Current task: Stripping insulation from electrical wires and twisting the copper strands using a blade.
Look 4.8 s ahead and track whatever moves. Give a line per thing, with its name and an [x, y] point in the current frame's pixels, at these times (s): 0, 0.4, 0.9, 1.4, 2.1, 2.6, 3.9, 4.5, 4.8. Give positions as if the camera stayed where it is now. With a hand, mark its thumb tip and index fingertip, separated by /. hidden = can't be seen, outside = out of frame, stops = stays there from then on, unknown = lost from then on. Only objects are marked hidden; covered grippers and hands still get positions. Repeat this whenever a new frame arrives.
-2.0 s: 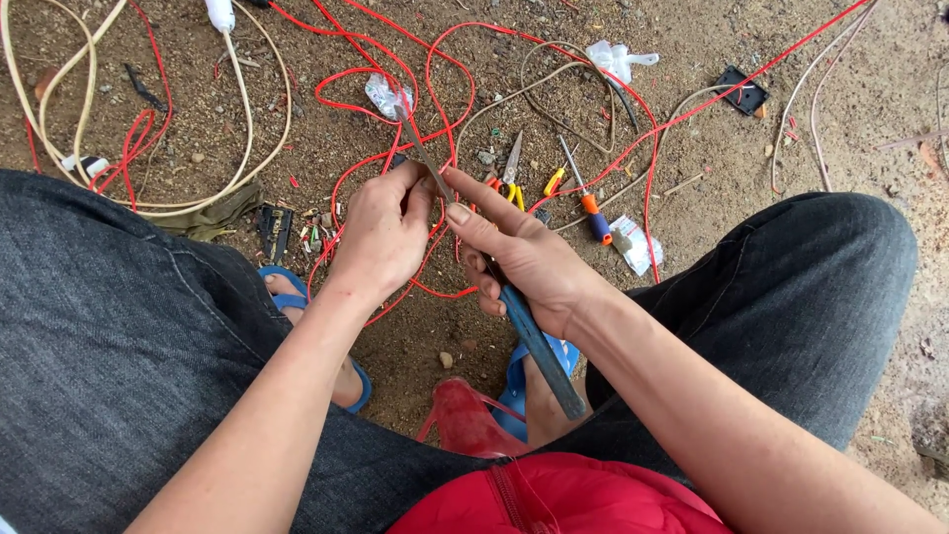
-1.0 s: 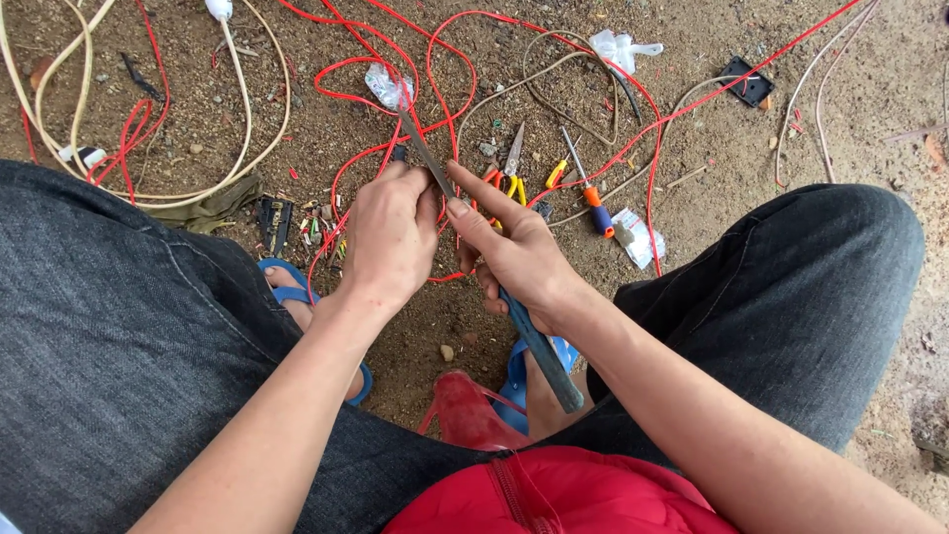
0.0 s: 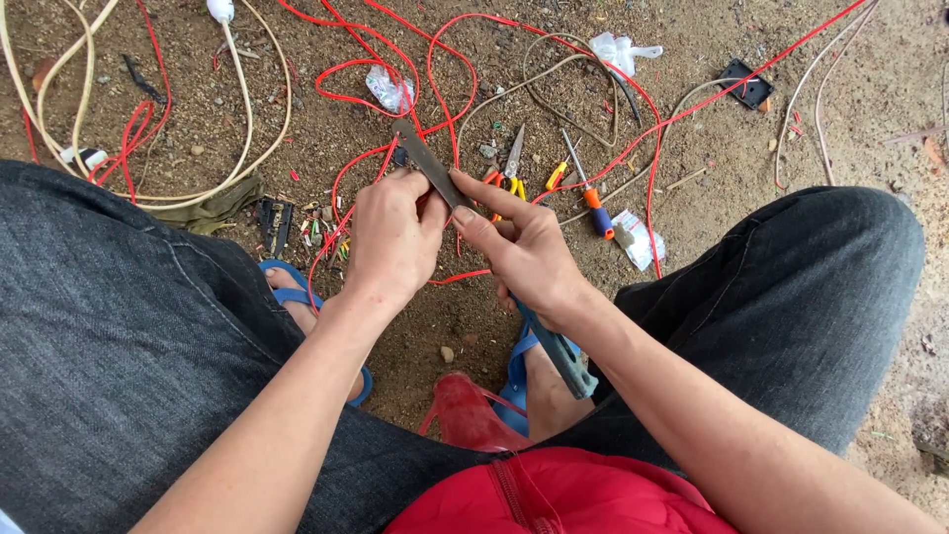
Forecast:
blade with blue handle: [495, 258] [508, 247] [547, 242] [503, 247] [567, 232] [500, 254] [582, 230] [543, 219] [541, 220]
long red electrical wire: [443, 193] [434, 194] [433, 194] [441, 195] [438, 197] [437, 192] [425, 181] [464, 197] [471, 195]
left hand: [434, 195]/[451, 190] [446, 196]/[459, 189] [446, 196]/[455, 187] [444, 173]/[456, 189] [439, 188]/[453, 186] [432, 181]/[450, 199] [427, 172]/[429, 197] [467, 196]/[483, 205] [469, 206]/[485, 207]
right hand: [463, 212]/[459, 177] [491, 191]/[488, 164] [529, 160]/[508, 172] [486, 183]/[475, 153] [554, 155]/[549, 146] [471, 194]/[465, 162] [572, 162]/[574, 146] [495, 177]/[524, 148] [496, 185]/[520, 146]

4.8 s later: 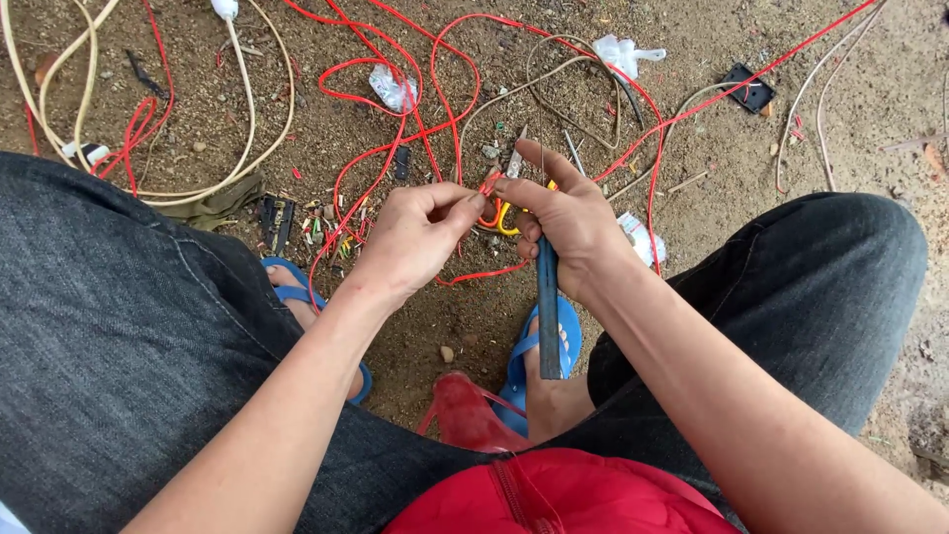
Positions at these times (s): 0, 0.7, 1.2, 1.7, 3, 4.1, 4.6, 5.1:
blade with blue handle: [544, 223] [528, 190] [521, 189] [528, 223] [530, 226] [486, 256] stops
long red electrical wire: [474, 197] [474, 206] [474, 208] [477, 209] [474, 204] [423, 186] stops
left hand: [472, 207]/[488, 209] [473, 209]/[490, 195] [475, 209]/[480, 202] [456, 189]/[465, 183] [480, 190]/[473, 183] [427, 177]/[428, 174] [437, 174]/[436, 171] [439, 179]/[438, 177]
right hand: [500, 187]/[523, 148] [498, 203]/[513, 135] [492, 209]/[493, 128] [490, 185]/[522, 140] [494, 180]/[510, 168] [443, 203]/[462, 166] [442, 202]/[458, 158] [449, 191]/[458, 163]

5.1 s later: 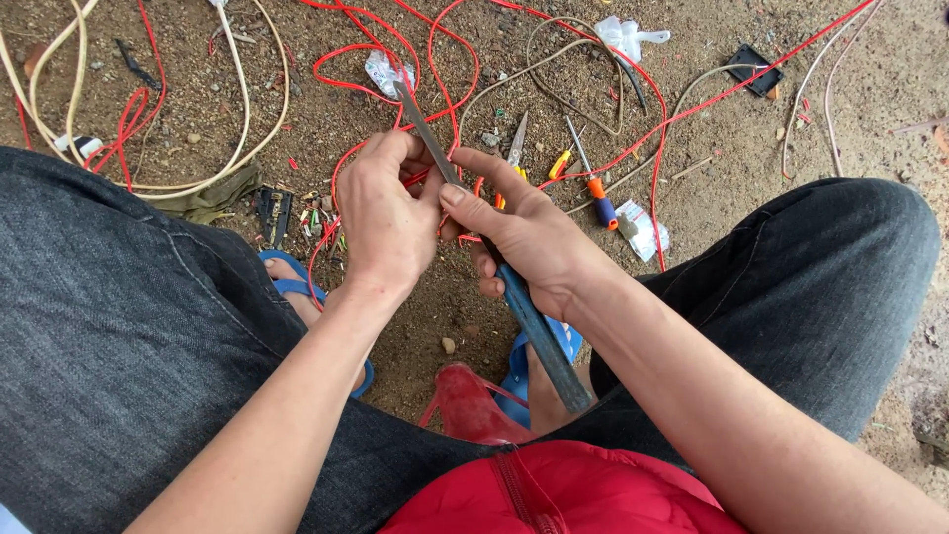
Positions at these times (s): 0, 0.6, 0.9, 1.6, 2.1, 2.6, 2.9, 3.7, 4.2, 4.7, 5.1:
blade with blue handle: [491, 249] [483, 250] [484, 245] [491, 243] [498, 245] [501, 239] [495, 242] [534, 211] [511, 252] [489, 249] [489, 256]
long red electrical wire: [420, 178] [421, 180] [420, 172] [421, 164] [427, 167] [415, 168] [418, 173] [446, 189] [432, 183] [426, 189] [424, 190]
left hand: [440, 170]/[438, 168] [439, 173]/[441, 164] [434, 167]/[434, 162] [426, 158]/[431, 154] [435, 161]/[442, 155] [432, 158]/[436, 151] [439, 164]/[439, 155] [446, 158]/[473, 169] [437, 164]/[445, 167] [430, 156]/[435, 175] [426, 146]/[430, 176]
right hand: [449, 182]/[458, 154] [450, 188]/[474, 148] [448, 180]/[457, 138] [453, 165]/[444, 137] [462, 165]/[461, 138] [462, 167]/[472, 122] [454, 177]/[475, 146] [525, 145]/[476, 155] [466, 189]/[463, 147] [450, 206]/[460, 147] [449, 205]/[456, 147]

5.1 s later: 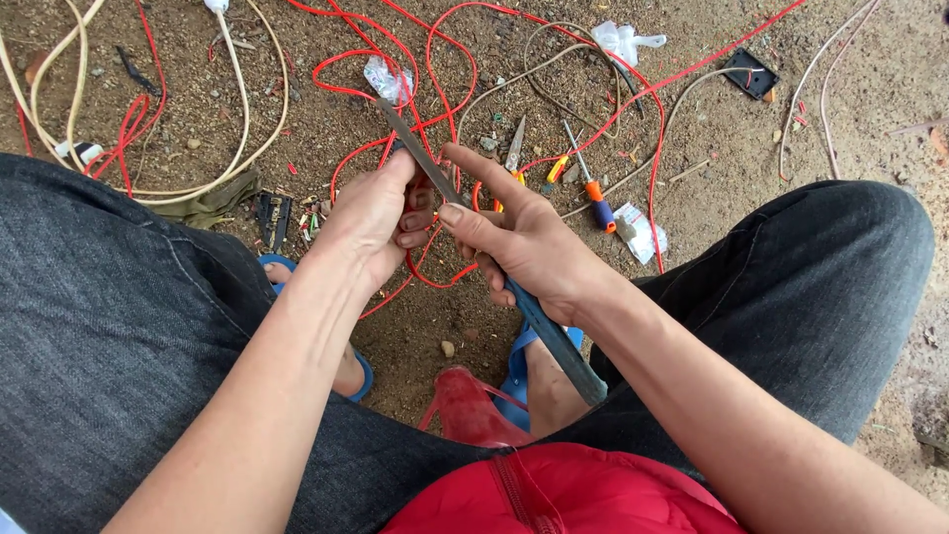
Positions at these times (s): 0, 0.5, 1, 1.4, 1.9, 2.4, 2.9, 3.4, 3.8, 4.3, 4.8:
blade with blue handle: [488, 255] [489, 256] [494, 260] [494, 251] [499, 251] [547, 233] [504, 243] [504, 248] [547, 208] [542, 193] [534, 201]
long red electrical wire: [423, 190] [423, 191] [425, 193] [431, 195] [433, 191] [429, 180] [429, 177] [429, 167] [445, 164] [458, 169] [458, 175]
left hand: [424, 147]/[428, 176] [425, 151]/[430, 180] [429, 159]/[436, 187] [434, 169]/[440, 191] [437, 170]/[444, 195] [425, 167]/[448, 180] [419, 161]/[447, 183] [414, 156]/[443, 173] [441, 161]/[453, 152] [455, 165]/[474, 165] [452, 166]/[467, 171]
right hand: [447, 204]/[454, 148] [448, 203]/[455, 146] [449, 203]/[450, 159] [457, 209]/[455, 174] [461, 205]/[461, 173] [520, 154]/[527, 139] [485, 145]/[460, 187] [462, 182]/[448, 148] [495, 154]/[515, 95] [491, 148]/[517, 113] [486, 167]/[514, 125]

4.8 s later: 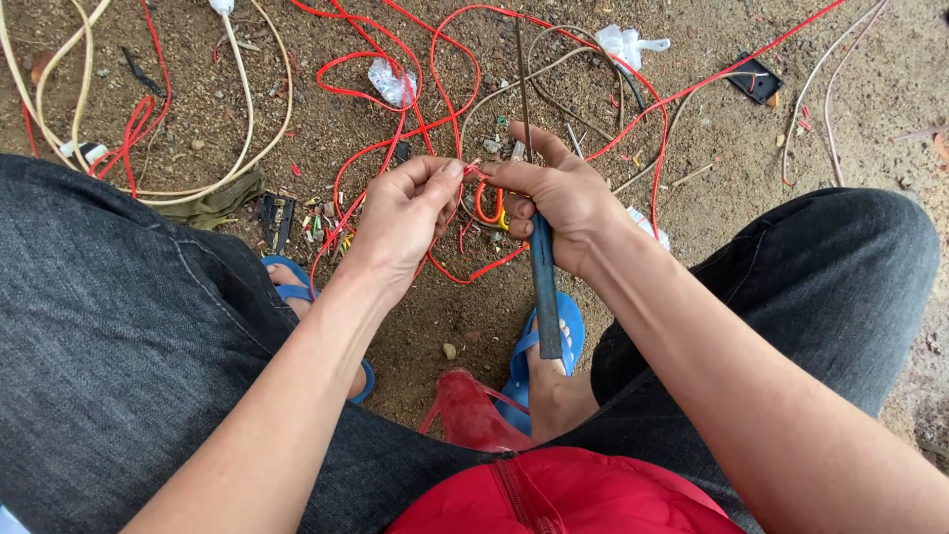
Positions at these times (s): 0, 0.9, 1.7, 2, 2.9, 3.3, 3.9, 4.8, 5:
long red electrical wire: [461, 178] [469, 172] [460, 195] [461, 190] [453, 199] [453, 194] [455, 188] [470, 168] [474, 168]
left hand: [455, 169]/[469, 175] [470, 171]/[472, 162] [466, 182]/[472, 179] [457, 172]/[468, 174] [459, 168]/[461, 168] [451, 145]/[453, 151] [446, 150]/[454, 155] [471, 177]/[470, 164] [474, 174]/[475, 163]
right hand: [489, 171]/[517, 128] [494, 159]/[512, 116] [486, 170]/[515, 106] [484, 173]/[511, 123] [477, 170]/[502, 142] [479, 173]/[500, 152] [477, 164]/[490, 146] [500, 158]/[497, 138] [503, 153]/[501, 137]

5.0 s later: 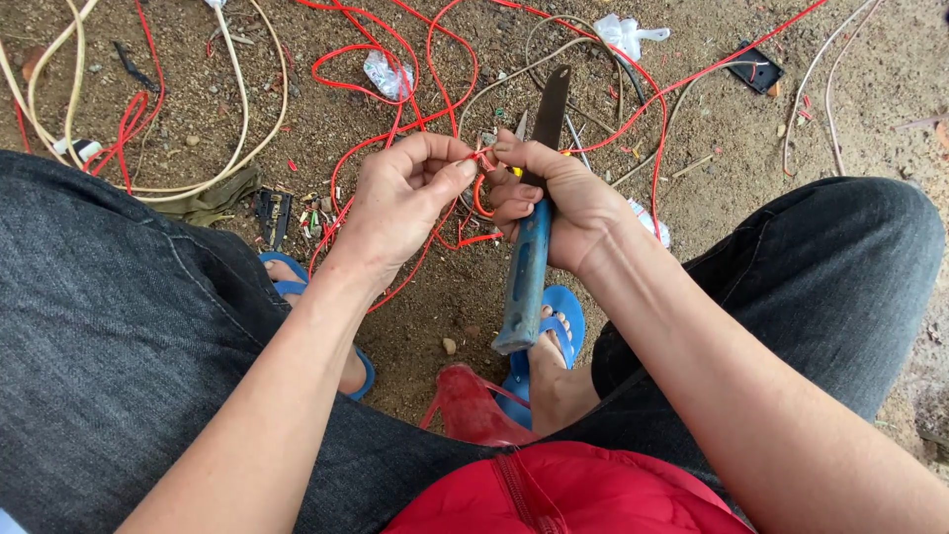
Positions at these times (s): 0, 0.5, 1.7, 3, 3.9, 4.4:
blade with blue handle: [535, 200] [535, 200] [530, 187] [541, 216] [510, 207] [526, 229]
long red electrical wire: [472, 163] [468, 168] [466, 179] [461, 175] [456, 186] [436, 178]
left hand: [472, 169]/[473, 158] [465, 163]/[470, 161] [473, 171]/[476, 173] [484, 182]/[490, 167] [450, 184]/[455, 182] [435, 172]/[436, 162]
right hand: [501, 148]/[499, 132] [497, 155]/[495, 137] [485, 168]/[493, 122] [499, 169]/[477, 150] [466, 175]/[475, 148] [478, 186]/[492, 173]

